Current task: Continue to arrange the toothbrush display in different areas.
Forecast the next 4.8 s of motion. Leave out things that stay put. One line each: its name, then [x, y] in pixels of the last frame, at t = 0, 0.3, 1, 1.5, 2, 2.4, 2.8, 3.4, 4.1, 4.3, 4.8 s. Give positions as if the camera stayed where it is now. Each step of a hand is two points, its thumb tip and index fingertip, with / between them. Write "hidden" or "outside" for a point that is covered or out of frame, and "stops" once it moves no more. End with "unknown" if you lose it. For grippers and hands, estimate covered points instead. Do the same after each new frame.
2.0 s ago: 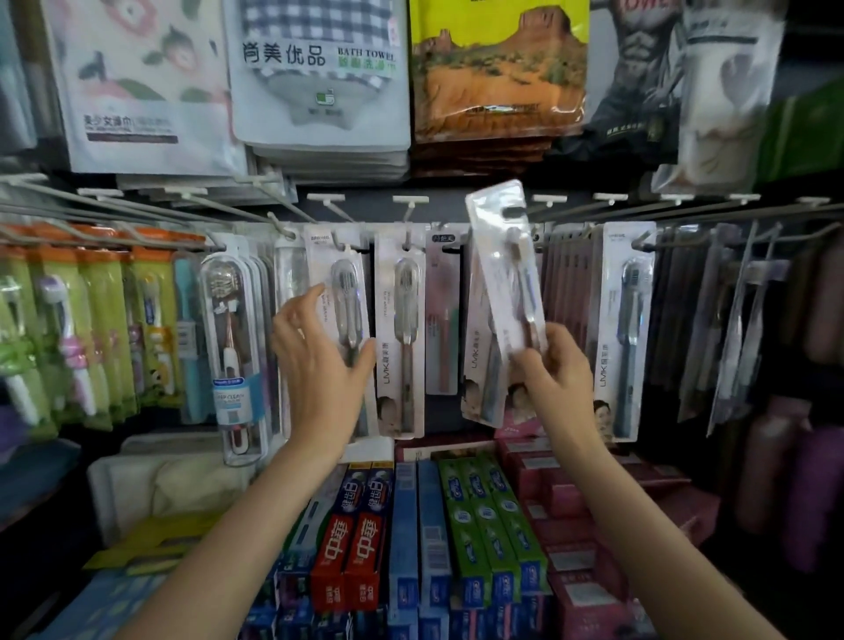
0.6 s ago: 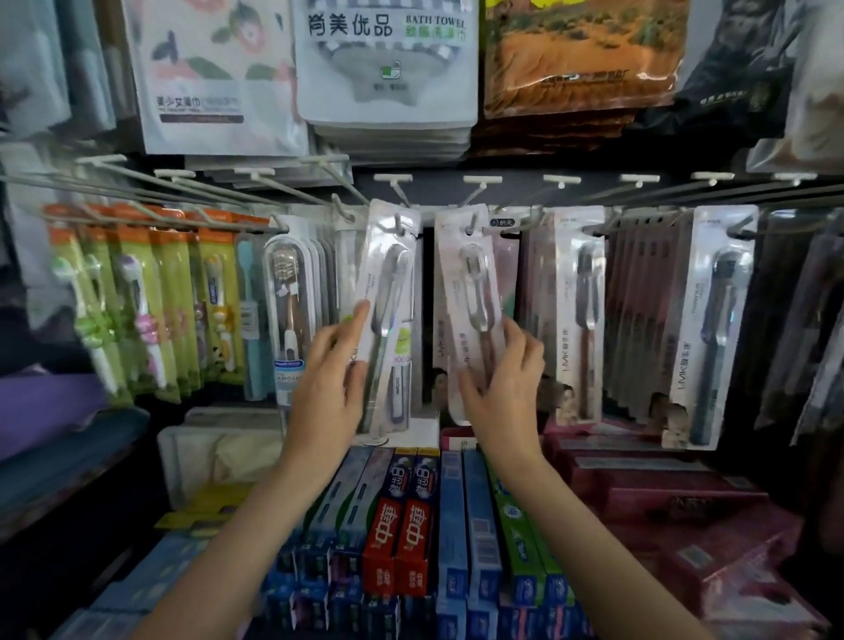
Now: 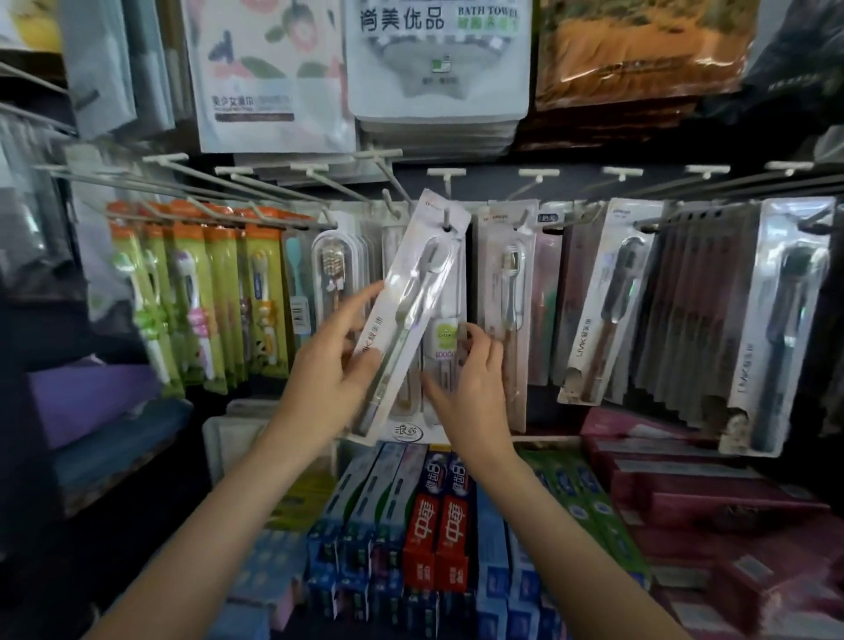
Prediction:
white carded green toothbrush pack: [409, 317] [417, 333] [383, 331] [480, 343] [493, 316] [507, 321] stops
clear toothbrush case with green label: [446, 337] [456, 337] [467, 322] [600, 331] [588, 342] [385, 340] [260, 357] [365, 332] [362, 320] [372, 320] [374, 321]
white carded blue toothbrush pack: hidden hidden hidden [439, 287] [439, 287] [439, 287] [439, 287] [439, 287] [439, 313] [439, 324] [504, 300]
rounded toothbrush case with blue label: [338, 297] [338, 297] [338, 297] [338, 297] [338, 297] [338, 297] [338, 297] [338, 297] [302, 332] [311, 326] [331, 327]
left hand: [381, 344]/[389, 274] [405, 357]/[402, 297] [366, 371]/[378, 312] [465, 363]/[466, 323] [478, 351]/[477, 302] [395, 347]/[361, 279] [310, 320]/[271, 251] [399, 287]/[373, 221] [391, 306]/[360, 233] [391, 305]/[366, 235] [389, 318]/[369, 247]
right hand: [419, 369]/[459, 319] [425, 378]/[459, 328] [451, 374]/[466, 321] [555, 389]/[582, 334] [562, 400]/[585, 326] [405, 419]/[426, 325] [364, 379]/[370, 332] [457, 348]/[458, 306] [430, 369]/[457, 319] [431, 364]/[460, 295] [545, 328]/[526, 266]

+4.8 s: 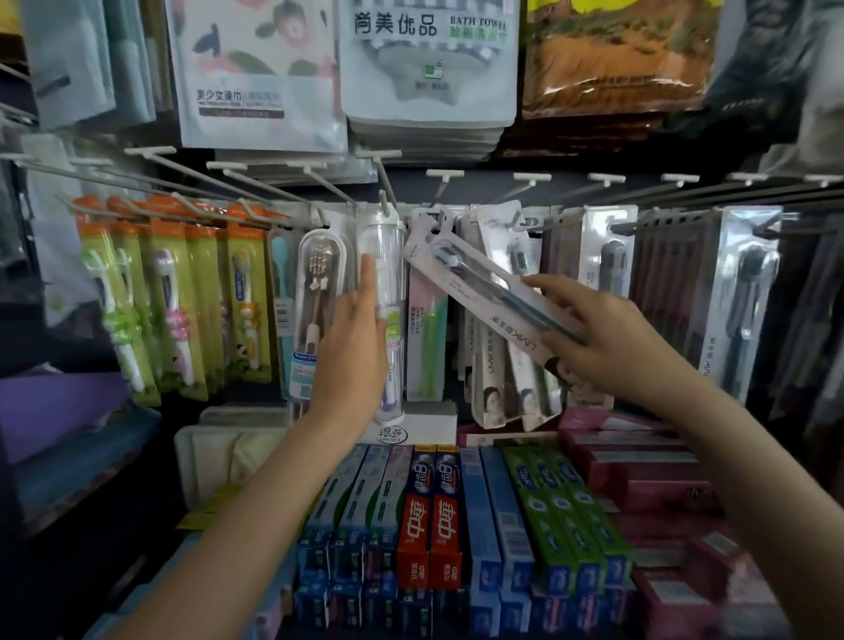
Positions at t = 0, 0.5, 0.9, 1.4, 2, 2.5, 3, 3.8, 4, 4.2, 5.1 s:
white carded green toothbrush pack: [522, 330] [522, 330] [522, 330] [516, 319] [507, 308] stops
clear toothbrush case with green label: [388, 317] [401, 320] [442, 309] [442, 309] [442, 309] [383, 296] [370, 309] [375, 311] [375, 310] [375, 310] [392, 321]
white carded blue toothbrush pack: [498, 298] [493, 297] [552, 344] [633, 328] [613, 305] stops
pink pack with green toothbrush: [427, 323] [427, 323] [427, 323] [427, 323] [427, 323] [433, 301] [423, 321] [481, 309] [480, 301] [504, 302] outside
left hand: [383, 318]/[363, 247] [381, 357]/[399, 299] [427, 352]/[449, 307] [507, 323]/[480, 255] [471, 340]/[471, 306] [393, 375]/[391, 365] [366, 389]/[378, 363] [364, 387]/[376, 362] [362, 388]/[376, 361] [365, 387]/[374, 364] [600, 357]/[616, 321]
right hand: [536, 325]/[518, 267] [526, 325]/[526, 287] [582, 390]/[575, 343] [653, 363]/[659, 326] [635, 355]/[656, 311] [415, 347]/[456, 305] [419, 370]/[448, 291] [522, 346]/[515, 290] [540, 327]/[515, 273] [568, 338]/[566, 303] [804, 395]/[827, 386]

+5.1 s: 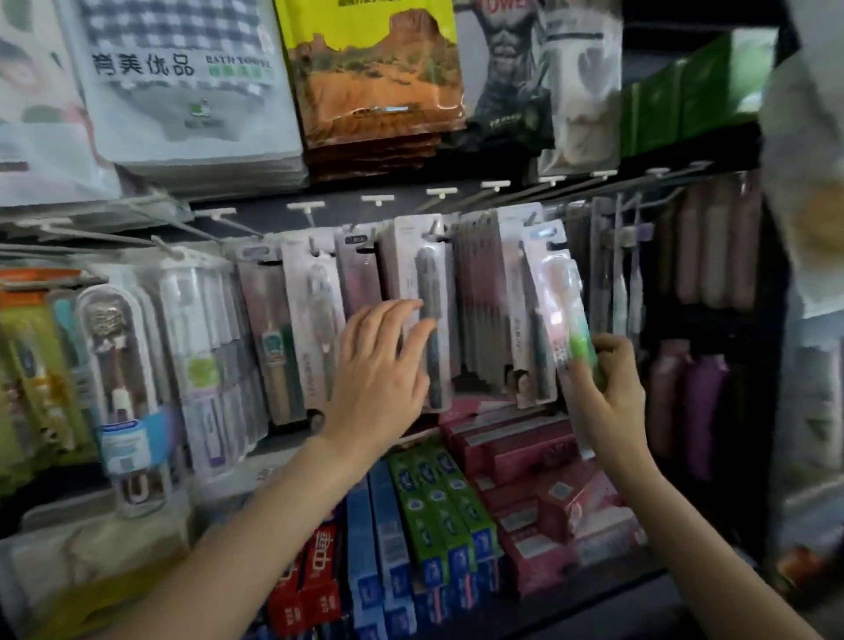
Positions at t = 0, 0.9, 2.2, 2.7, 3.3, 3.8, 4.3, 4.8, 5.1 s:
pink pack with green toothbrush: [564, 323] [579, 328] [562, 298] hidden hidden [491, 488] [493, 485] [469, 419] [462, 391]
white carded dark teal toothbrush pack: [522, 306] [508, 281] [513, 283] [520, 299] stops
left hand: [412, 358]/[423, 322] [502, 304]/[497, 238] [501, 345]/[502, 286] [460, 376]/[459, 335] [229, 432]/[229, 387] [362, 439]/[373, 402] [409, 439]/[419, 407] [444, 342]/[449, 334] [393, 280]/[404, 267]
right hand: [573, 354]/[585, 343] [597, 365]/[606, 344] [565, 352]/[577, 323] [566, 354]/[573, 322] [300, 397]/[287, 371] [497, 478]/[477, 460] [493, 477]/[480, 458] [489, 360]/[464, 380] [440, 378]/[425, 339]

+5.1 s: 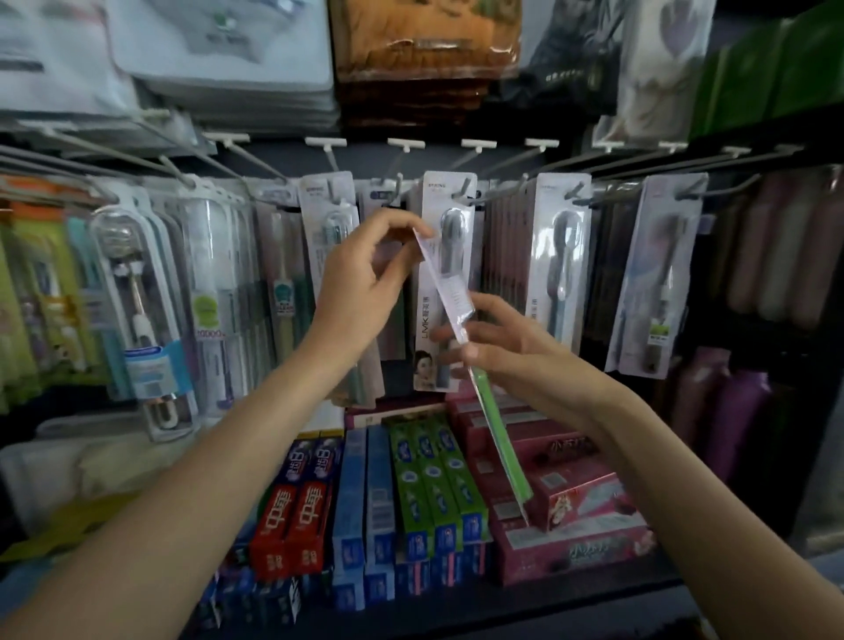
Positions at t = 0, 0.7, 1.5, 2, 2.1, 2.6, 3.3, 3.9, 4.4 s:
clear toothbrush case with green label: [207, 303] [207, 303] [207, 303] [203, 282] [200, 286] [200, 294] [205, 292] stops
pink pack with green toothbrush: [475, 369] [524, 248] [497, 278] stops
cream toothbrush in clear case with teal label: [282, 296] [282, 296] [282, 296] [281, 285] [285, 289] [261, 303] [319, 266] [301, 294] [289, 235]
rounded toothbrush case with blue label: [142, 323] [142, 323] [142, 323] [130, 307] [125, 309] [117, 319] [124, 320] stops
left hand: [418, 239]/[431, 226] [454, 264]/[424, 224] [325, 332]/[328, 294] [216, 347]/[220, 296] [213, 351]/[216, 300] [206, 380]/[198, 305] [206, 389]/[215, 327] [219, 406]/[214, 331] [212, 397]/[217, 332]
right hand: [453, 352]/[444, 310] [515, 265]/[534, 206] [421, 316]/[426, 288] [276, 303]/[303, 254] [274, 302]/[305, 253] [238, 296]/[272, 239] [330, 283]/[305, 229] [289, 293]/[282, 220] [327, 275]/[304, 205]

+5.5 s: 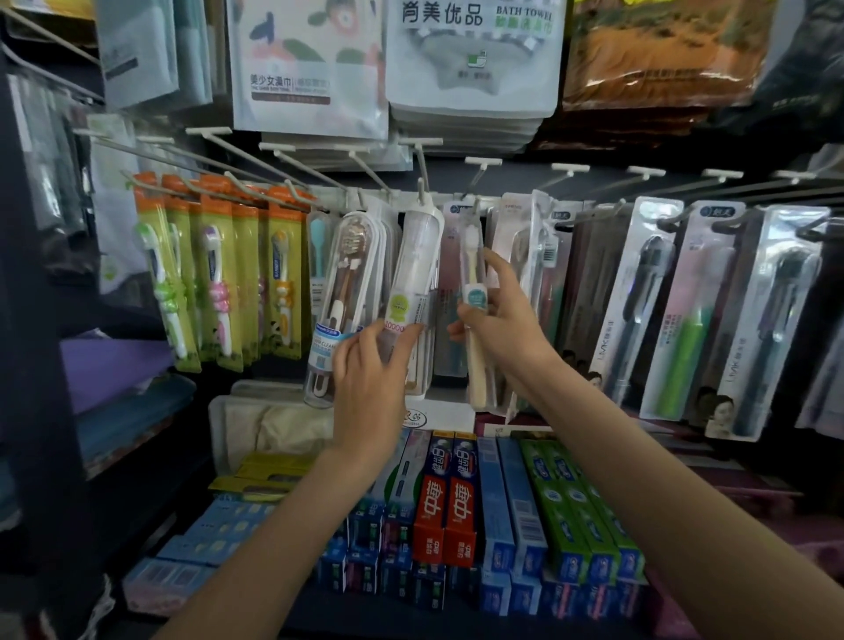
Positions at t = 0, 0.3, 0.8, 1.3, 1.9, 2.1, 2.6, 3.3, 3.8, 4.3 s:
cream toothbrush in clear case with teal label: [476, 303] [483, 301] [481, 293] [472, 277] [458, 294] [474, 290] [472, 297] [477, 303] [452, 270] [301, 300]
left hand: [391, 381]/[410, 324] [394, 382]/[412, 329] [398, 381]/[414, 327] [396, 382]/[411, 327] [383, 385]/[409, 327] [393, 380]/[413, 327] [387, 384]/[410, 328] [387, 385]/[411, 328] [398, 373]/[414, 325] [302, 271]/[279, 228]
right hand: [462, 305]/[481, 244] [472, 305]/[483, 245] [477, 299]/[483, 240] [475, 296]/[484, 232] [451, 339]/[469, 285] [474, 333]/[486, 282] [466, 342]/[482, 293] [472, 362]/[491, 302] [467, 348]/[467, 277] [313, 356]/[319, 287]

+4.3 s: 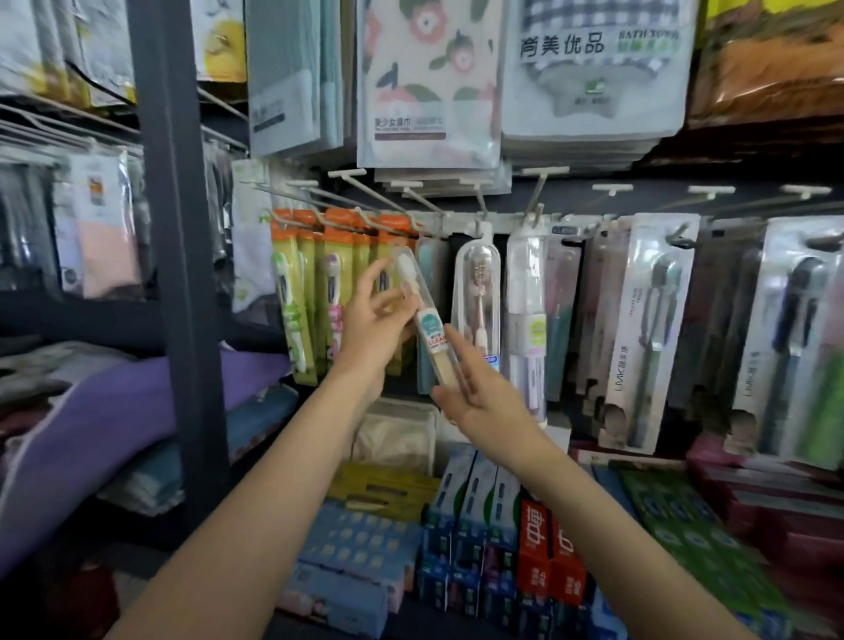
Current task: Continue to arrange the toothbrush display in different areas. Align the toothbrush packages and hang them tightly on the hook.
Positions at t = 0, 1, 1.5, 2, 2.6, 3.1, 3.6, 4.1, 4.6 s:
clear toothbrush case with green label: [527, 327] [527, 327] [525, 325] [534, 325] [520, 298] [518, 295] [520, 297] [563, 323] [563, 323]
pink pack with teal toothbrush: [562, 314] [562, 314] [562, 314] [562, 314] [561, 310] [592, 335] [686, 320] outside outside
rounded toothbrush case with blue label: [477, 323] [477, 323] [468, 330] [461, 331] [471, 307] [469, 303] [471, 300] [497, 336] [497, 336]
left hand: [418, 296]/[396, 256] [455, 307]/[449, 271] [478, 350]/[445, 311] [466, 352]/[435, 312] [506, 349]/[513, 333] [494, 350]/[505, 335] [502, 355]/[510, 338] [664, 349]/[652, 277] [659, 338]/[621, 271]
right hand: [432, 378]/[437, 312] [534, 403]/[553, 372] [509, 383]/[533, 343] [537, 405]/[556, 372] [542, 352]/[562, 328] [577, 377]/[596, 324] [704, 364]/[698, 333] [841, 430]/outside outside

